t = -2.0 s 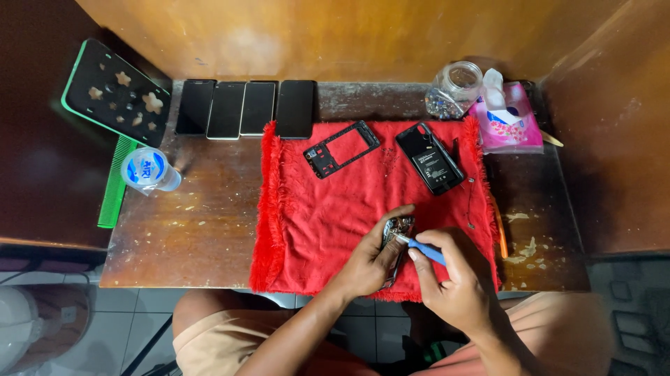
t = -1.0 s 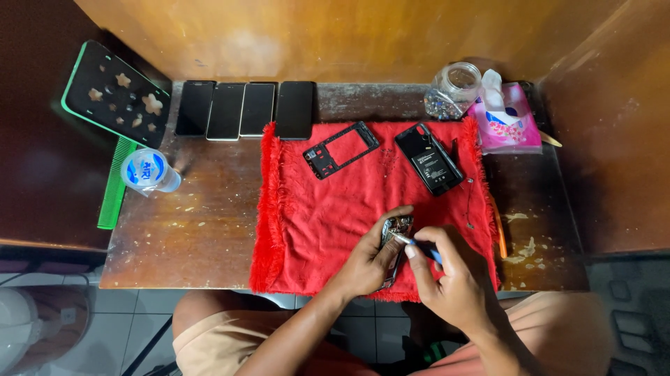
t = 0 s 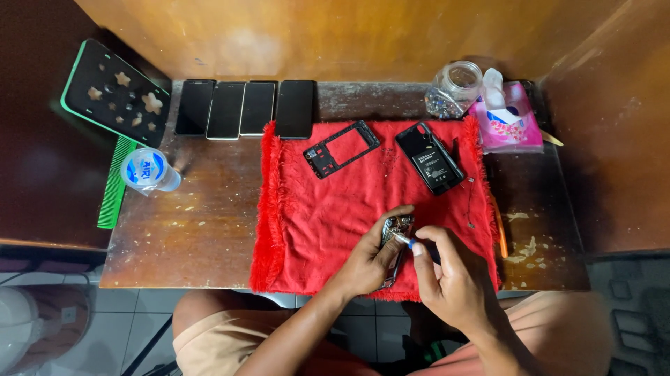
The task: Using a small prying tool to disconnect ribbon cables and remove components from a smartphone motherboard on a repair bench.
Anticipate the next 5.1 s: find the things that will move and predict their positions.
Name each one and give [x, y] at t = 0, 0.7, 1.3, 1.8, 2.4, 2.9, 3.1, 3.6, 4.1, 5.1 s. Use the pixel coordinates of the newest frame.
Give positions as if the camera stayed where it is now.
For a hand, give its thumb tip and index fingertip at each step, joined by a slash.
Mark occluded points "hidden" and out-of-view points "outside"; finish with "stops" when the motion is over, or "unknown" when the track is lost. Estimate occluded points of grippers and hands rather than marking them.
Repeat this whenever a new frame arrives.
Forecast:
right hand: [418, 248]/[416, 238] [415, 255]/[414, 238] [408, 256]/[419, 234] [415, 253]/[415, 238] [415, 250]/[417, 238] [413, 249]/[414, 238] [414, 249]/[414, 238] [413, 247]/[414, 238] [408, 251]/[409, 240] [402, 257]/[412, 234]

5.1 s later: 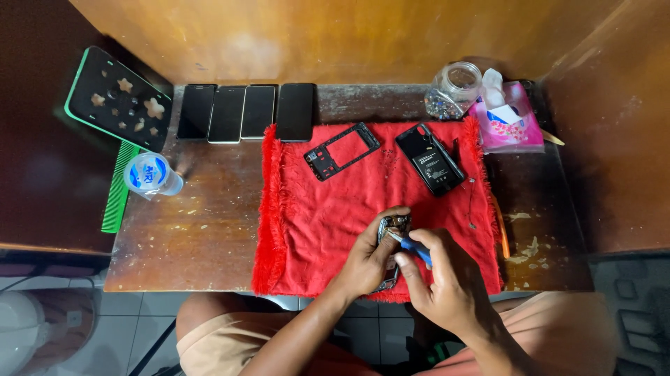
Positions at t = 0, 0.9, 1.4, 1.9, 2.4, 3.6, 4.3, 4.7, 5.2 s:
opened smartphone body: [390, 253] [390, 252] [375, 243] [375, 243] [375, 244] [374, 247] [380, 248] [382, 250] [385, 252]
smartphone motherboard: [394, 226] [393, 225] [376, 215] [377, 215] [377, 215] [375, 217] [385, 221] [387, 224] [391, 227]
blue-handled screwdriver: [414, 248] [422, 247] [490, 229] [469, 224] hidden hidden [467, 244] [467, 244] hidden
left hand: [397, 232]/[409, 212] [395, 228]/[407, 211] [369, 210]/[383, 195] [370, 211]/[384, 195] [372, 211]/[385, 196] [370, 214]/[384, 201] [382, 219]/[390, 214] [386, 220]/[393, 217] [388, 229]/[396, 222]
right hand: [402, 258]/[413, 235] [416, 253]/[418, 237] [488, 233]/[497, 227] [466, 237]/[455, 214] [461, 246]/[448, 216] [421, 247]/[423, 233] [415, 228]/[410, 228] [414, 224]/[414, 222] [412, 223]/[413, 221]

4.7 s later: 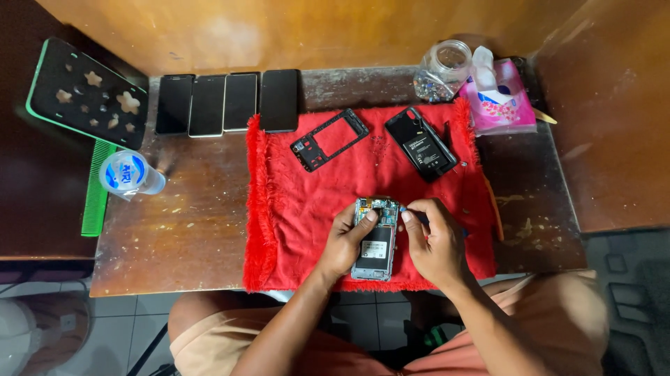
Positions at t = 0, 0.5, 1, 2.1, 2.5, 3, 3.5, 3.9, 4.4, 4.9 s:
thin blue plastic pry tool: [415, 213] [416, 213] [419, 217] [419, 217] [422, 218] [429, 219] [405, 216] [399, 217] hidden hidden
left hand: [378, 210]/[385, 206] [380, 218]/[389, 210] [383, 220]/[391, 213] [390, 226]/[388, 191] [386, 239]/[376, 202] [393, 239]/[384, 198] stops
right hand: [406, 213]/[406, 211] [405, 211]/[405, 209] [407, 219]/[407, 217] [403, 219]/[405, 217] [406, 216]/[405, 216] [410, 215]/[409, 213] [403, 214]/[397, 208] [399, 218]/[393, 214] stops

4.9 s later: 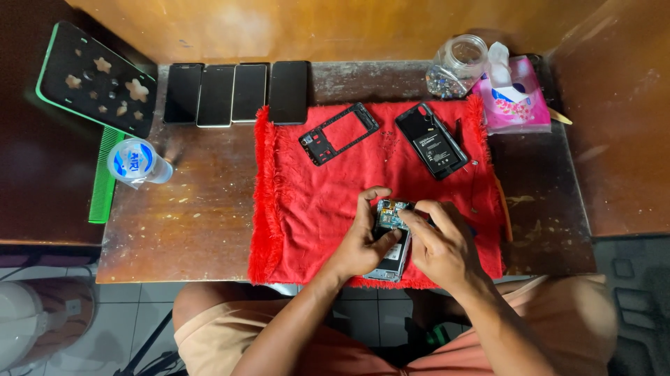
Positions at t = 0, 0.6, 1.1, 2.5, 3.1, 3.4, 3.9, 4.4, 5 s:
left hand: [399, 237]/[391, 194] [401, 236]/[392, 198] [401, 236]/[393, 198] [404, 238]/[394, 200] [404, 238]/[393, 200] [405, 238]/[394, 200] [406, 241]/[397, 203] [408, 240]/[401, 205] [409, 239]/[386, 202]
right hand: [418, 219]/[402, 217] [415, 214]/[403, 213] [411, 217]/[401, 219] [413, 214]/[402, 209] [415, 213]/[405, 208] [414, 217]/[404, 213] [421, 218]/[407, 219] [419, 218]/[408, 217] [412, 221]/[421, 210]

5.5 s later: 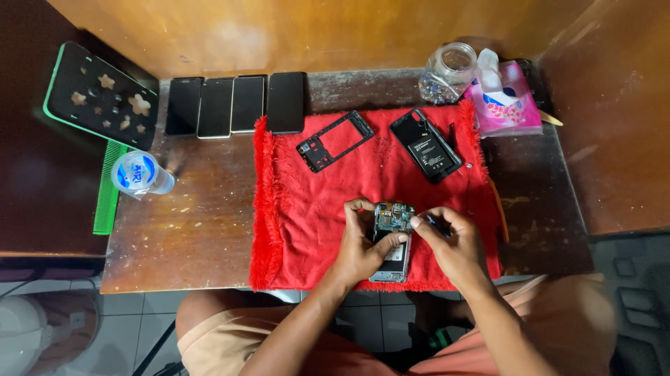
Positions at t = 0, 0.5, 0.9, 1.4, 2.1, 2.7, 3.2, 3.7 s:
opened smartphone body: [392, 244] [392, 247] [392, 252] [390, 249] [361, 218] [340, 208] [353, 215] [357, 217]
smartphone motherboard: [395, 217] [396, 218] [392, 222] [394, 218] [416, 216] [405, 232] stops
thin blue plastic pry tool: [432, 220] [434, 225] [429, 228] [433, 224] [445, 217] [430, 229] [417, 253] [460, 235]
left hand: [414, 235]/[378, 204] [420, 239]/[382, 205] [401, 246]/[383, 211] [382, 235]/[375, 209] [346, 220]/[338, 192] [324, 211]/[303, 176] [345, 210]/[338, 180] [347, 213]/[341, 179]
right hand: [411, 221]/[417, 219] [408, 228]/[411, 223] [402, 229]/[407, 225] [407, 226]/[410, 225] [426, 225]/[429, 228] [411, 235]/[417, 243] [425, 261]/[415, 251] [460, 240]/[457, 237]

